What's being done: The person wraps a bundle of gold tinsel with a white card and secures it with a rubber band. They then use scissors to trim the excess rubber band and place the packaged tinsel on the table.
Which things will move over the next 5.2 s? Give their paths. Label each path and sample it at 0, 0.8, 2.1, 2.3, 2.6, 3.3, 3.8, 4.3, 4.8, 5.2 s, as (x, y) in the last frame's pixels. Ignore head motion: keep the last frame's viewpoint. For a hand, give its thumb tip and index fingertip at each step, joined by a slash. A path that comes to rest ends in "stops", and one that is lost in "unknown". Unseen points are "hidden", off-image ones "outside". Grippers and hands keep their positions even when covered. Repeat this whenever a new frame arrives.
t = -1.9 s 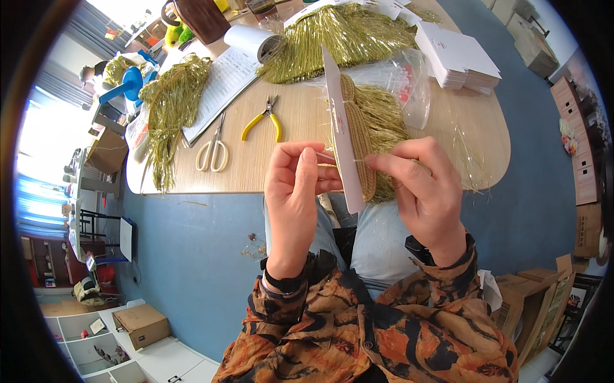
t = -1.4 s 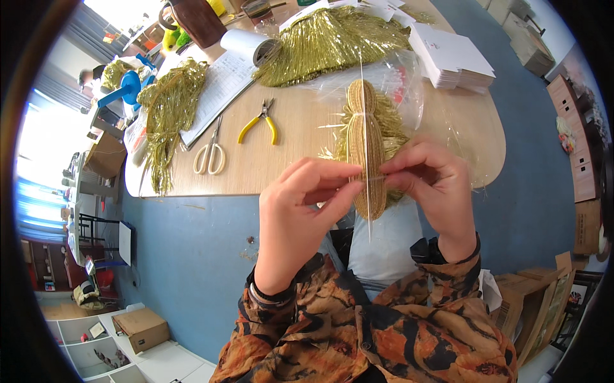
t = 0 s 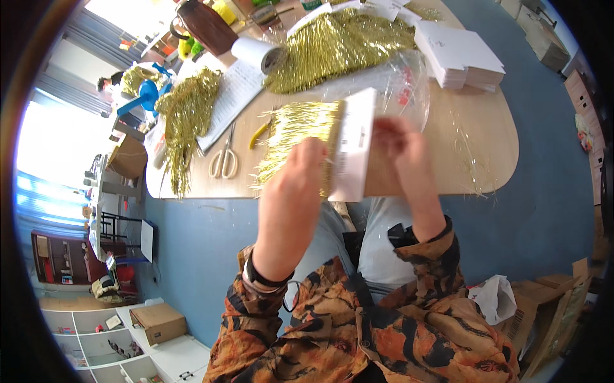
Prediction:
gold tinsel bundle on white card: (319, 142) (337, 157) (335, 153) stops
clear plastic zip tie: hidden (361, 184) (359, 181) (360, 182) (361, 181) (365, 179) (352, 177) (342, 179) (348, 180) (348, 181)
left hand: (314, 165)/(321, 154) (351, 190)/(348, 173) (347, 182)/(349, 177) (348, 183)/(351, 176) (347, 182)/(351, 178) (359, 182)/(354, 178) (339, 174)/(335, 183) (324, 169)/(321, 177) (330, 173)/(334, 172) (329, 176)/(332, 175)
right hand: (367, 139)/(367, 125) (373, 190)/(376, 185) (369, 188)/(371, 184) (370, 190)/(372, 186) (370, 190)/(372, 186) (369, 192)/(372, 177) (356, 194)/(356, 172) (356, 185)/(361, 181) (362, 191)/(365, 181) (362, 186)/(365, 179)

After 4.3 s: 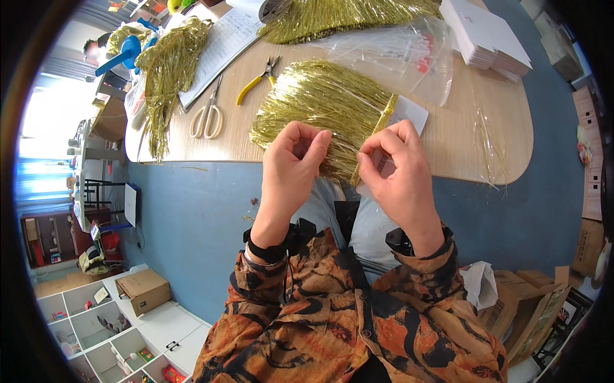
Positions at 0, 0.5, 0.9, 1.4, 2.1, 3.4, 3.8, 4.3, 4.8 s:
gold tinsel bundle on white card: (338, 115) (337, 113) (339, 113) (340, 104) (340, 100) (335, 106) (338, 125) (337, 129) (333, 131)
white-handled scissors: (209, 110) (209, 110) (209, 110) (209, 110) (209, 110) (209, 110) (212, 109) (186, 112) (323, 206)
clear plastic zip tie: (347, 146) (355, 149) (354, 149) (361, 149) (370, 153) hidden hidden hidden hidden
left hand: (327, 132)/(321, 142) (334, 138)/(339, 138) (332, 142)/(335, 141) (337, 135)/(344, 125) (356, 131)/(354, 138) (341, 146)/(345, 142) (211, 118)/(201, 111) (187, 127)/(179, 123) (320, 234)/(319, 218)
right hand: (364, 156)/(370, 152) (370, 163)/(375, 152) (371, 158)/(375, 150) (371, 159)/(377, 153) (372, 160)/(378, 154) (372, 155)/(383, 152) (382, 157)/(382, 143) (364, 179)/(370, 162) (355, 185)/(367, 169)

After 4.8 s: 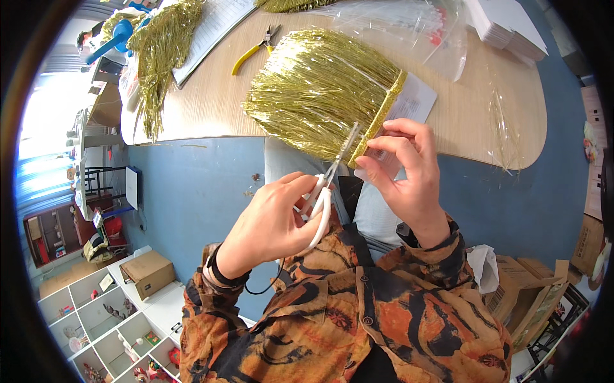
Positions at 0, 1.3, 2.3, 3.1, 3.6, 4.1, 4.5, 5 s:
gold tinsel bundle on white card: (338, 101) (339, 98) (343, 94) (346, 92) (346, 93) (344, 92) (344, 101) (343, 101)
white-handled scissors: (326, 182) (328, 190) (347, 141) (343, 142) (342, 142) (345, 143) (296, 140) (217, 82)
left hand: (323, 212)/(322, 195) (339, 196)/(316, 223) (359, 146)/(325, 164) (359, 149)/(324, 165) (361, 149)/(325, 170) (348, 151)/(330, 174) (311, 121)/(287, 150) (224, 92)/(209, 73)
right hand: (362, 160)/(374, 143) (361, 162)/(373, 139) (377, 127)/(392, 104) (375, 132)/(394, 99) (374, 133)/(393, 99) (373, 132)/(390, 101) (373, 132)/(392, 101) (409, 126)/(411, 111)

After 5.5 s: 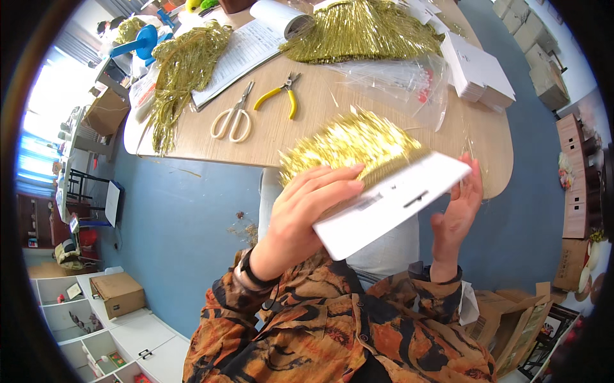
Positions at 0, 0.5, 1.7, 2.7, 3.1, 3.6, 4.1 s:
gold tinsel bundle on white card: (369, 172) (361, 200) (361, 198) (368, 164) (363, 169) (364, 176) (363, 194)
left hand: (355, 214)/(352, 181) (332, 201)/(330, 167) (336, 202)/(327, 186) (372, 218)/(370, 203) (374, 217)/(366, 206) (378, 218)/(368, 210) (335, 188)/(325, 142)
right hand: (434, 216)/(473, 162) (382, 212)/(389, 179) (377, 205)/(381, 164) (374, 214)/(402, 169) (372, 216)/(383, 179) (373, 219)/(385, 183) (378, 236)/(390, 183)

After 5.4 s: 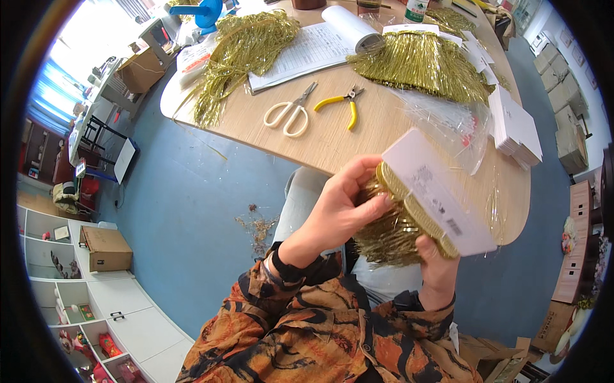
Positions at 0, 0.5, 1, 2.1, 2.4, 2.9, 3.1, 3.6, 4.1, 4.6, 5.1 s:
gold tinsel bundle on white card: (413, 209) (466, 181) (467, 184) (447, 188) (470, 196) (521, 186) (501, 179) (433, 212) (526, 194) (411, 227) (386, 196)
left hand: (391, 201)/(387, 162) (365, 191)/(368, 190) (385, 210)/(383, 211) (316, 214)/(327, 195) (324, 245)/(334, 254) (175, 237)/(181, 235) (192, 217)/(190, 209) (344, 267)/(352, 265) (195, 233)/(202, 235) (261, 214)/(249, 189) (371, 205)/(378, 178)
right hand: (416, 246)/(429, 199) (510, 208)/(503, 178) (503, 220)/(500, 185) (499, 232)/(495, 180) (522, 238)/(511, 194) (562, 217)/(551, 180) (545, 210)/(540, 183) (488, 252)/(489, 201) (563, 231)/(557, 206) (411, 267)/(428, 220) (474, 258)/(466, 198)

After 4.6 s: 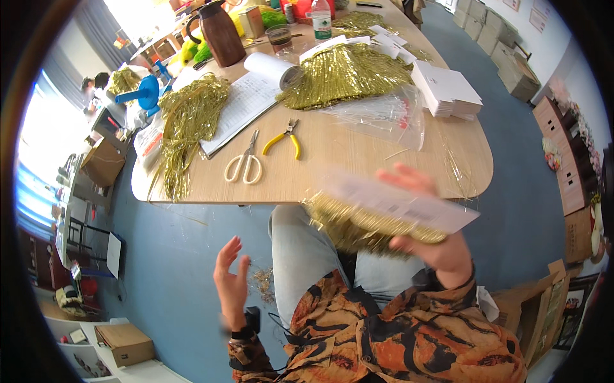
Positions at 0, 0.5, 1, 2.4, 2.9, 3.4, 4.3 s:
gold tinsel bundle on white card: (382, 218) (350, 203) (330, 85) stops
long loose gold tinsel fringe: (190, 120) (190, 120) (190, 120) (193, 120) (183, 127) (185, 156) (240, 184)
white header card: (449, 83) (449, 83) (449, 83) (480, 55) (472, 62) (488, 201) (412, 247)
left hand: (251, 260)/(234, 242) (330, 212)/(328, 189) (317, 118)/(317, 109) (188, 170)/(186, 165) (136, 169)/(135, 169) (244, 244)/(240, 237) (375, 293)/(379, 284)
right hand: (386, 248)/(382, 204) (439, 216)/(411, 171) (472, 173)/(468, 171) (504, 83)/(501, 77) (497, 85)/(496, 79) (506, 171)/(487, 169) (348, 254)/(353, 259)

